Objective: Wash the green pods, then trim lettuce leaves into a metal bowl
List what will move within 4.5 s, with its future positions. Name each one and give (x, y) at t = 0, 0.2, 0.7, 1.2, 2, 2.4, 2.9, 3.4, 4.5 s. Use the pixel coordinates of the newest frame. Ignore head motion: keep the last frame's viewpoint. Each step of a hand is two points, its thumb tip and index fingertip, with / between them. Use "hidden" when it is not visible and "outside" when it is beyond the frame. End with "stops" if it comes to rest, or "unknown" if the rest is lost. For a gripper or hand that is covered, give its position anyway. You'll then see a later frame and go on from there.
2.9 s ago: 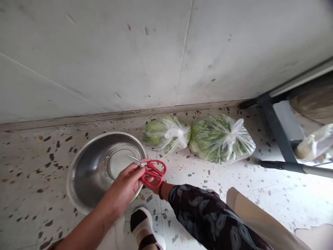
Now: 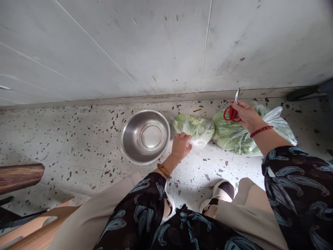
red-handled scissors: (233, 110) (235, 109) (203, 113) (201, 110) (204, 120) (204, 117) (197, 120) stops
left hand: (190, 145)/(192, 140) (188, 127)/(189, 121) (197, 123)/(196, 120) (194, 116)/(195, 112) (194, 123)/(192, 123) (193, 124)/(191, 123) (197, 124)/(192, 121) (189, 130)/(190, 131) (187, 130)/(186, 126)
right hand: (233, 105)/(230, 102) (232, 103)/(230, 100) (201, 118)/(197, 113) (199, 118)/(198, 110) (202, 122)/(202, 118) (201, 124)/(202, 119) (195, 126)/(194, 117) (196, 126)/(195, 119) (194, 127)/(192, 116)

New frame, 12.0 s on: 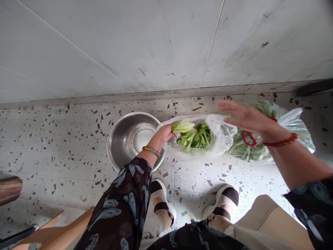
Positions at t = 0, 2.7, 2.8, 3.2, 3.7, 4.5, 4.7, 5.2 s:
red-handled scissors: (248, 135) (248, 135) (248, 135) (248, 135) (248, 135) (246, 135) (245, 136) (261, 147)
small pale lettuce piece: hidden (178, 125) (178, 126) (179, 133) (176, 136) (173, 138) (165, 142) (162, 150)
right hand: (223, 120)/(216, 105) (209, 124)/(207, 121) unknown

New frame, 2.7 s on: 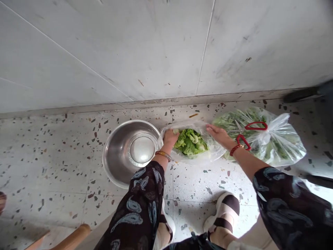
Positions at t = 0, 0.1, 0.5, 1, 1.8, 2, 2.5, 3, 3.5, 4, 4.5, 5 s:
red-handled scissors: (247, 133) (247, 133) (247, 133) (247, 133) (240, 139) (239, 141) (255, 151) (235, 164) (189, 192) (186, 195) (190, 192) (186, 189)
small pale lettuce piece: (176, 132) (176, 132) (179, 137) (175, 135) (175, 140) (171, 143) (171, 147) (171, 148) (173, 152) (176, 156) (177, 158) (172, 155)
left hand: (179, 133)/(175, 131) (179, 135)/(175, 132) (175, 143)/(177, 136) (174, 134)/(182, 133) (174, 145)/(177, 137) (167, 146)/(171, 142) (161, 155)/(168, 146) (161, 159)/(169, 153) (168, 164)/(173, 152) (172, 169)/(180, 157) (177, 169)/(182, 162) (168, 167)/(175, 155)

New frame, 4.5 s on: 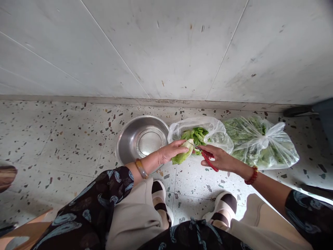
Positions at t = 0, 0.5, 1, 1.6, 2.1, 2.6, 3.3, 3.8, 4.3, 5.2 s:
red-handled scissors: (206, 156) (204, 155) (201, 152) (206, 154) (208, 155) (199, 144) (203, 131) (212, 146) (201, 139) (203, 138)
small pale lettuce piece: (183, 152) (178, 149) (183, 151) (183, 154) (182, 151) (183, 151) (146, 139) stops
ruffled light green lettuce leaves: hidden hidden hidden hidden hidden hidden hidden (191, 135) (176, 133) (185, 150)
left hand: (190, 150)/(193, 147) (183, 148)/(188, 142) (190, 146)/(191, 149) (193, 150)/(192, 151) (191, 147)/(193, 146) (182, 144)/(191, 142) (170, 134)/(171, 131) (189, 139)/(187, 135) (184, 135)/(187, 133) (190, 140)/(195, 141)
right hand: (200, 162)/(196, 148) (198, 163)/(194, 149) (196, 154)/(193, 150) (200, 156)/(199, 160) (200, 154)/(200, 157) (192, 146)/(193, 136) (197, 131)/(201, 126) (206, 147)/(209, 143) (198, 141)/(200, 135) (196, 136)/(199, 130)

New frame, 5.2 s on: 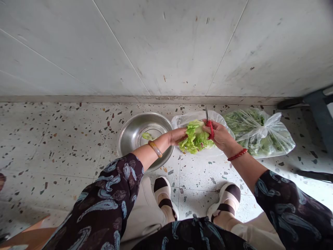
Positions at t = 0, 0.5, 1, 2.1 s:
red-handled scissors: (210, 126) (210, 126) (204, 137) (226, 130)
ruffled light green lettuce leaves: (195, 137) (190, 131) hidden (148, 145)
left hand: (197, 131)/(200, 132) (183, 132)/(185, 128) unknown
right hand: (202, 126)/(203, 122) (203, 126)/(205, 120) (200, 140)/(203, 131) (218, 132)/(219, 127)

